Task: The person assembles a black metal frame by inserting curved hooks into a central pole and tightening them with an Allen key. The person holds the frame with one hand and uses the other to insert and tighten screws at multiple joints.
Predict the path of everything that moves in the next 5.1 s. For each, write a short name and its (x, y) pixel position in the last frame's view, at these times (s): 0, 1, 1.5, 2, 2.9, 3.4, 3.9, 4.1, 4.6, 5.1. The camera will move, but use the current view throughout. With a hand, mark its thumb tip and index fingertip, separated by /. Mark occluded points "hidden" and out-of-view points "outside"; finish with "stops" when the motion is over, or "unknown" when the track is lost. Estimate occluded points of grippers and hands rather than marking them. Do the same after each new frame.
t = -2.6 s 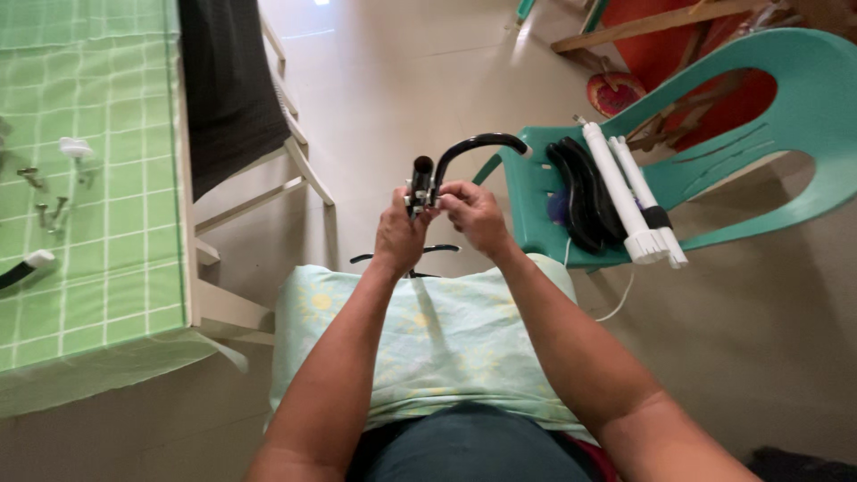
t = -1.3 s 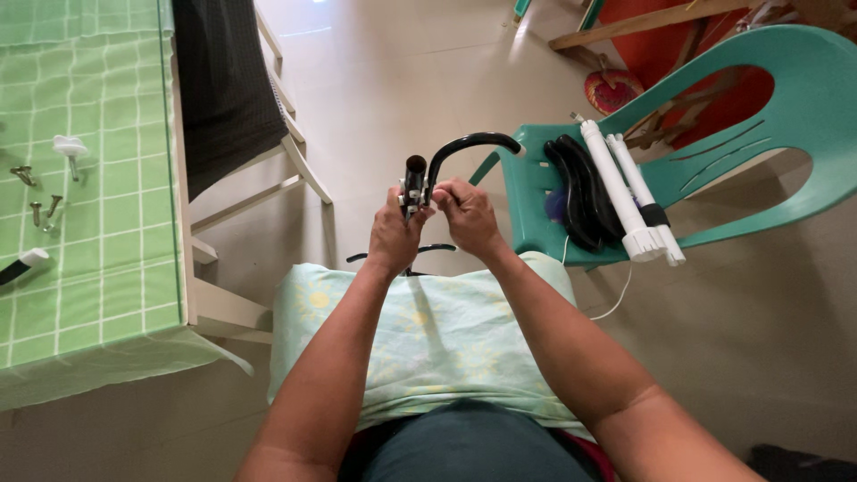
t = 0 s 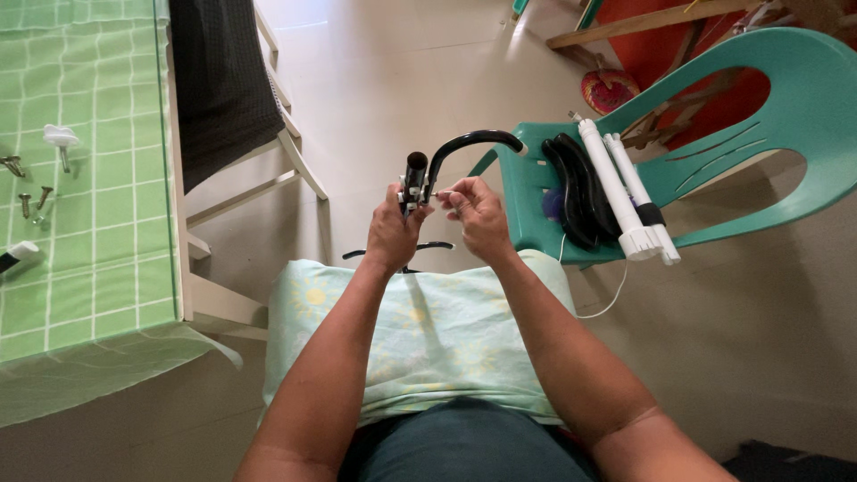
right hand: (453, 193)/(450, 193) (446, 186)/(444, 192) (451, 218)/(446, 191) (439, 179)/(434, 184) (436, 162)/(435, 174) (450, 214)/(450, 217) (437, 197)/(432, 210) (446, 233)/(442, 229) (431, 169)/(432, 172) (444, 221)/(439, 227)

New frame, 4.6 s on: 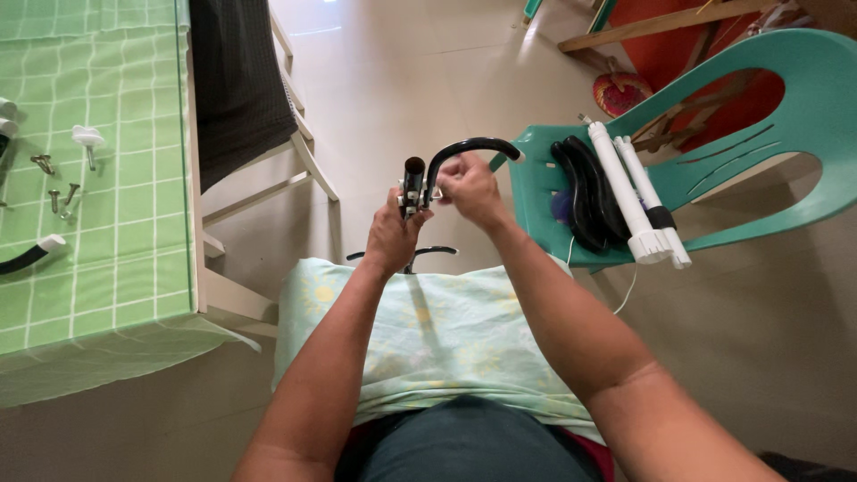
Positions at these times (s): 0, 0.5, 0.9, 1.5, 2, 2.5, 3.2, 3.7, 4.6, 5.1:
black metal pole frame with hooks: (414, 185) (413, 183) (412, 183) (413, 184) (416, 184) (416, 181) (402, 161) (399, 157) (410, 182) (402, 183)
silver Allen key: (439, 194) (445, 207) (437, 194) (442, 203) (441, 194) (440, 193) (483, 178) (470, 205) (438, 265) (404, 263)
left hand: (428, 210)/(411, 195) (427, 209)/(410, 194) (427, 210)/(409, 197) (428, 210)/(407, 194) (426, 212)/(408, 195) (428, 209)/(410, 194) (423, 190)/(388, 156) (409, 170)/(396, 156) (410, 202)/(418, 181) (399, 202)/(396, 178)
right hand: (438, 171)/(439, 175) (451, 223)/(446, 229) (438, 173)/(438, 182) (441, 211)/(448, 207) (436, 167)/(438, 184) (440, 175)/(438, 186) (510, 152)/(491, 170) (410, 235)/(398, 226) (420, 235)/(420, 251) (387, 243)/(390, 260)

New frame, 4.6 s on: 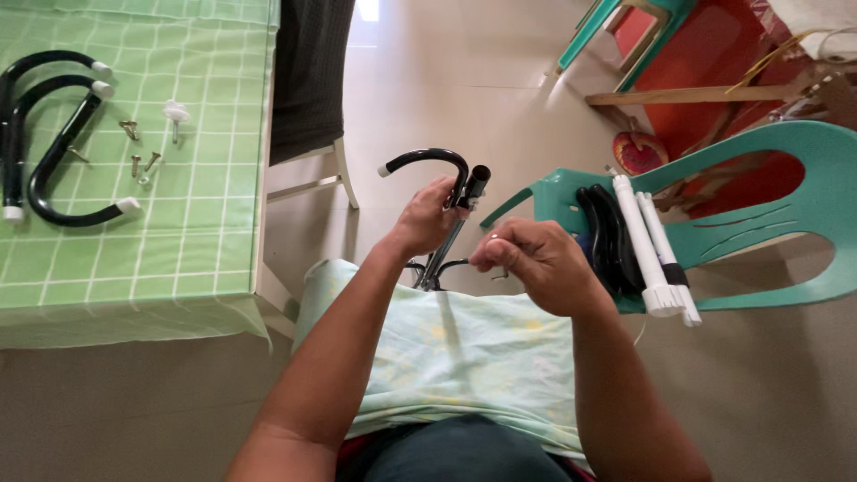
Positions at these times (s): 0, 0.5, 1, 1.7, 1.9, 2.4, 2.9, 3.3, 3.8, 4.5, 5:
black metal pole frame with hooks: (470, 191) (460, 191) (459, 194) (459, 194) (459, 194) (459, 194) (459, 194) (459, 194) (460, 176) (467, 177) (468, 176)
black curved hook with white tip: (51, 158) (51, 158) (51, 158) (69, 134) (55, 120) outside (497, 255) (502, 133) (492, 130) (514, 136) (516, 131)
silver Allen key: (501, 274) (466, 267) hidden hidden hidden hidden hidden hidden hidden hidden hidden
metal screw: (151, 162) (151, 162) (151, 162) (178, 161) (177, 154) hidden hidden hidden hidden (493, 184) (492, 177)
left hand: (464, 210)/(475, 192) (451, 209)/(451, 186) (285, 213)/(279, 202) (133, 180)/(136, 167) (99, 150)/(92, 136) outside (517, 188)/(522, 163) (458, 208)/(424, 174) (477, 198)/(472, 185) (481, 199)/(478, 186) (483, 194)/(482, 181)
right hand: (490, 243)/(483, 259) (454, 246)/(451, 263) (280, 190)/(279, 177) (195, 158)/(204, 150) (192, 148)/(202, 146) (247, 166)/(244, 167) (503, 237)/(491, 246) (501, 198)/(490, 201) (484, 187)/(473, 189) (497, 183)/(490, 183) (491, 178)/(490, 174)

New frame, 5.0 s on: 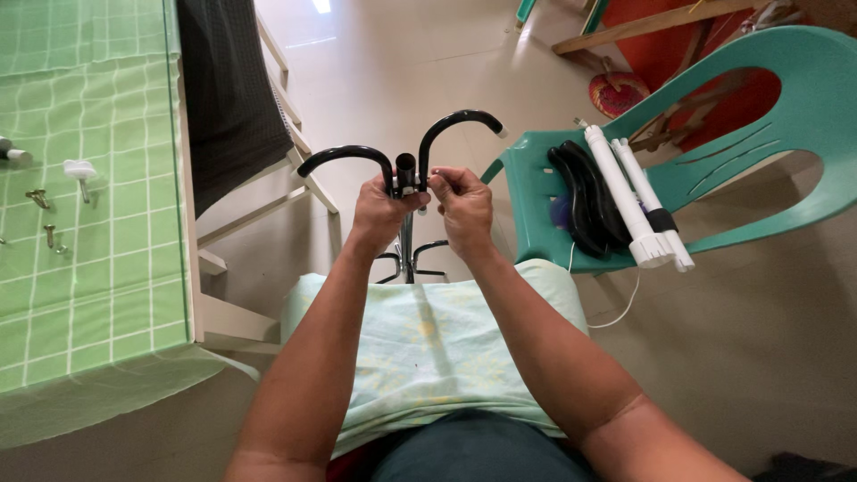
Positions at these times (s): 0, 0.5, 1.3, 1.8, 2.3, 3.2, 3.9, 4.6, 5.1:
silver Allen key: hidden hidden hidden hidden (458, 183) hidden (464, 167) (448, 168) (438, 176)
right hand: (434, 177)/(434, 173) (445, 171)/(440, 175) (438, 166)/(433, 184) (439, 170)/(433, 171) (429, 172)/(432, 175) (436, 185)/(440, 177) (453, 174)/(449, 163) (441, 172)/(443, 168) (439, 172)/(444, 163)

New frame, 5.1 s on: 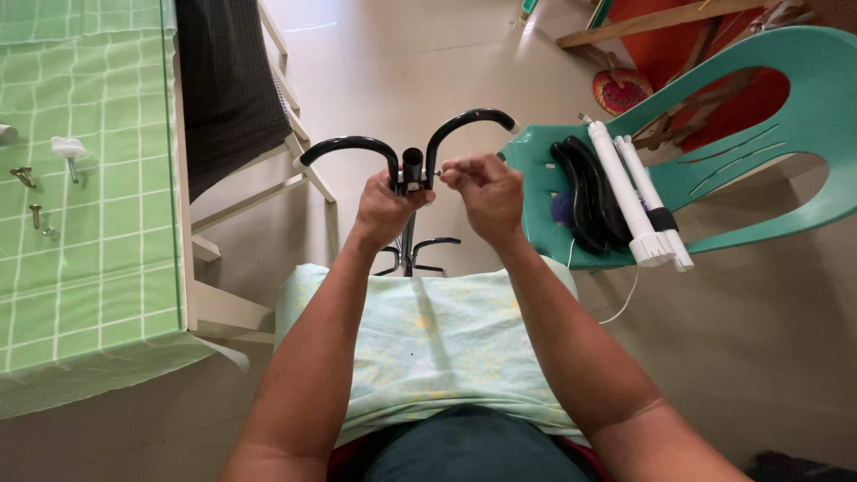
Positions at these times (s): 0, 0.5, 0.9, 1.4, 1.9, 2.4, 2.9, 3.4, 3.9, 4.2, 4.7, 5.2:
black curved hook with white tip: (449, 126) (449, 126) (452, 127) (451, 126) (450, 126) (455, 134) (453, 136) (451, 130) (454, 135) (453, 140) (456, 140) (465, 134)
silver Allen key: (449, 171) (449, 181) (451, 171) (451, 189) (446, 172) (455, 180) (448, 180) (450, 179) (449, 172) (448, 176) hidden hidden
left hand: (432, 194)/(427, 185) (435, 198)/(426, 193) (437, 197)/(428, 191) (435, 195)/(427, 188) (433, 198)/(425, 190) (436, 199)/(427, 193) (432, 196)/(425, 189) (432, 198)/(424, 193) (434, 204)/(426, 193) (433, 207)/(426, 197) (435, 206)/(424, 197) (210, 229)/(202, 219)
right hand: (449, 167)/(455, 159) (455, 188)/(444, 186) (458, 159)/(467, 172) (459, 207)/(451, 202) (443, 143)/(444, 148) (459, 190)/(466, 189) (456, 177)/(443, 181) (446, 184)/(457, 173) (448, 132)/(444, 170) (450, 144)/(446, 171) (467, 150)/(463, 164) (303, 244)/(293, 238)

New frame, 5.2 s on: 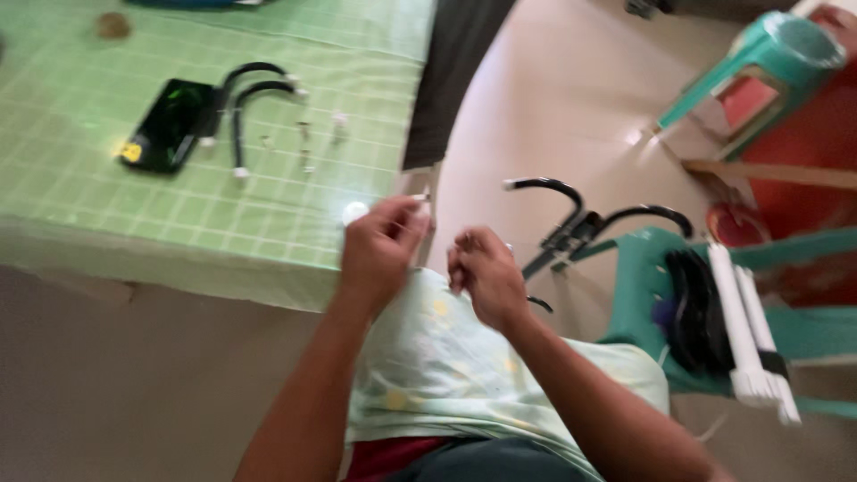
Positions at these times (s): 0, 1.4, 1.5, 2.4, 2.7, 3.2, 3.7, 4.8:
metal screw: (305, 157) hidden hidden (591, 251) (591, 246) hidden hidden (586, 250)
left hand: (423, 219)/(413, 209) (532, 280)/(510, 226) (557, 277)/(541, 215) (582, 256)/(565, 248) (577, 256)/(566, 248) (571, 259)/(567, 250) stops
right hand: (465, 254)/(460, 247) (576, 279)/(575, 273) (593, 275)/(593, 269) (585, 252)/(586, 249) (587, 249)/(590, 246) (579, 243)/(573, 246) (573, 242)/(566, 249) (576, 255)/(578, 246)

